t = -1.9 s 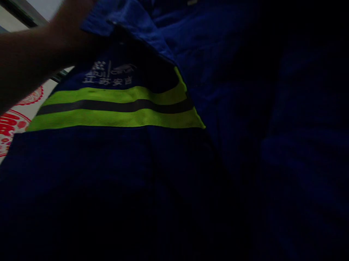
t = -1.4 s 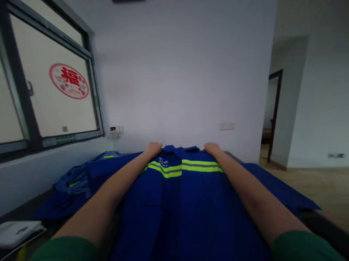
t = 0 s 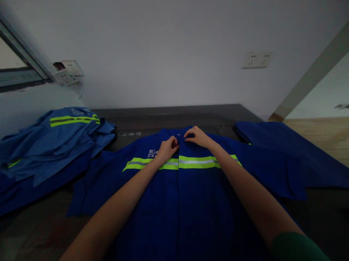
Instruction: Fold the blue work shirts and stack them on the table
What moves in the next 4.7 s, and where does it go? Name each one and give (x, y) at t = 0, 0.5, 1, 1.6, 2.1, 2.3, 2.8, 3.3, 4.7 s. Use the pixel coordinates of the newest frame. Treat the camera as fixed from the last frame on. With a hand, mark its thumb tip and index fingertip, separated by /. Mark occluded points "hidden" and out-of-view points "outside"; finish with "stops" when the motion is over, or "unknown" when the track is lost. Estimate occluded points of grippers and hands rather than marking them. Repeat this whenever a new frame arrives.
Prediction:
dark blue work shirt with reflective stripes: (179, 207) (179, 207) (180, 206) (181, 199) (181, 198) (180, 199) (179, 200) (179, 200) (183, 191)
left hand: (178, 147)/(177, 146) (173, 146)/(177, 141) (175, 146)/(178, 143) (139, 145)/(142, 139) (101, 158)/(101, 157) (91, 152)/(93, 153) (89, 148)/(94, 146) (117, 151)/(119, 144) (213, 142)/(209, 134)
right hand: (185, 140)/(184, 139) (180, 146)/(181, 142) (182, 143)/(182, 140) (181, 139)/(179, 134) (156, 142)/(157, 135) (158, 141)/(158, 135) (157, 141)/(158, 135) (157, 141)/(158, 135) (285, 158)/(281, 138)

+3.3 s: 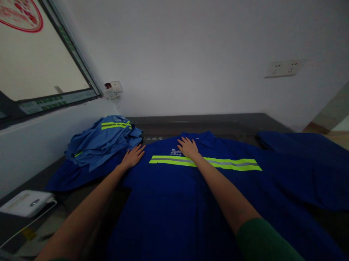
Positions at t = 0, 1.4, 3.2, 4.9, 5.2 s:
dark blue work shirt with reflective stripes: (196, 202) (203, 195) (194, 195) (202, 224) (201, 227)
left hand: (144, 152)/(145, 146) (233, 150)/(228, 142) (221, 144)/(217, 138) outside outside
right hand: (178, 145)/(178, 140) (319, 171)/(313, 149) (313, 161)/(316, 160) outside outside

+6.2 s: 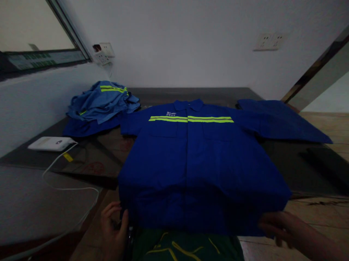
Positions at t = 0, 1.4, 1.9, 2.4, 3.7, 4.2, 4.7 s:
dark blue work shirt with reflective stripes: (187, 154) (187, 152) (187, 152) (187, 152) (188, 149) (191, 146) (194, 154)
right hand: (255, 224)/(263, 236) (168, 169)/(163, 154) (171, 196)/(164, 189) (172, 224)/(158, 228) (127, 132)/(131, 125) (138, 123)/(137, 124) (180, 105)/(179, 103)

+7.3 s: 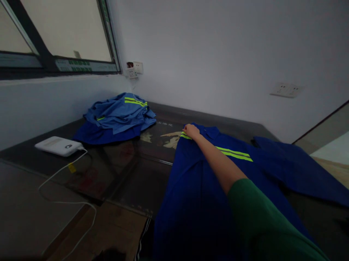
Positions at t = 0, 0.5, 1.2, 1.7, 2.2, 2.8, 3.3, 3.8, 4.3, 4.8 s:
dark blue work shirt with reflective stripes: (207, 185) (211, 177) (208, 178) (214, 176) (213, 190) (210, 189) (208, 188) (207, 188) (209, 189) (210, 189)
right hand: (183, 130)/(184, 131) (185, 125)/(187, 126) (188, 128)/(192, 124) (193, 125)/(192, 120) (209, 160)/(203, 150) (210, 151)/(206, 148) (204, 155)/(204, 153) (206, 155)/(204, 154) (210, 156)/(204, 153) (208, 158)/(203, 158)

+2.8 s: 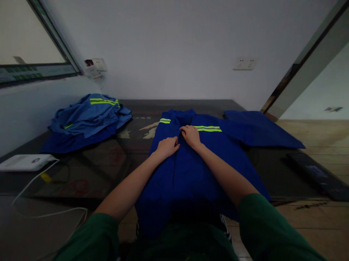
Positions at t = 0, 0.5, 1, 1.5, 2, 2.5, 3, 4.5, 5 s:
left hand: (179, 144)/(177, 144) (176, 141)/(175, 143) (180, 140)/(175, 139) (174, 136)/(174, 133) (175, 136)/(176, 134) (173, 132)/(175, 130) (173, 136)/(171, 130) (174, 139)/(178, 136) (178, 140)/(178, 138)
right hand: (183, 131)/(180, 130) (179, 136)/(180, 135) (180, 136)/(179, 135) (184, 135)/(179, 134) (182, 138)/(179, 140) (194, 122)/(201, 114) (193, 124)/(188, 116) (183, 144)/(179, 143) (182, 149)/(180, 149)

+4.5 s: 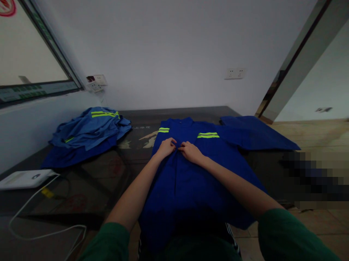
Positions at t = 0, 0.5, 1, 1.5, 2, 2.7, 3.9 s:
dark blue work shirt with reflective stripes: (190, 171) (190, 172) (189, 173) (190, 171) (191, 172) (191, 170) (188, 164)
right hand: (182, 151)/(178, 151) (182, 156)/(180, 156) (171, 163)/(174, 164) (163, 187)/(169, 182) (164, 248)/(162, 244) (180, 246)/(177, 240) (176, 142)/(174, 137)

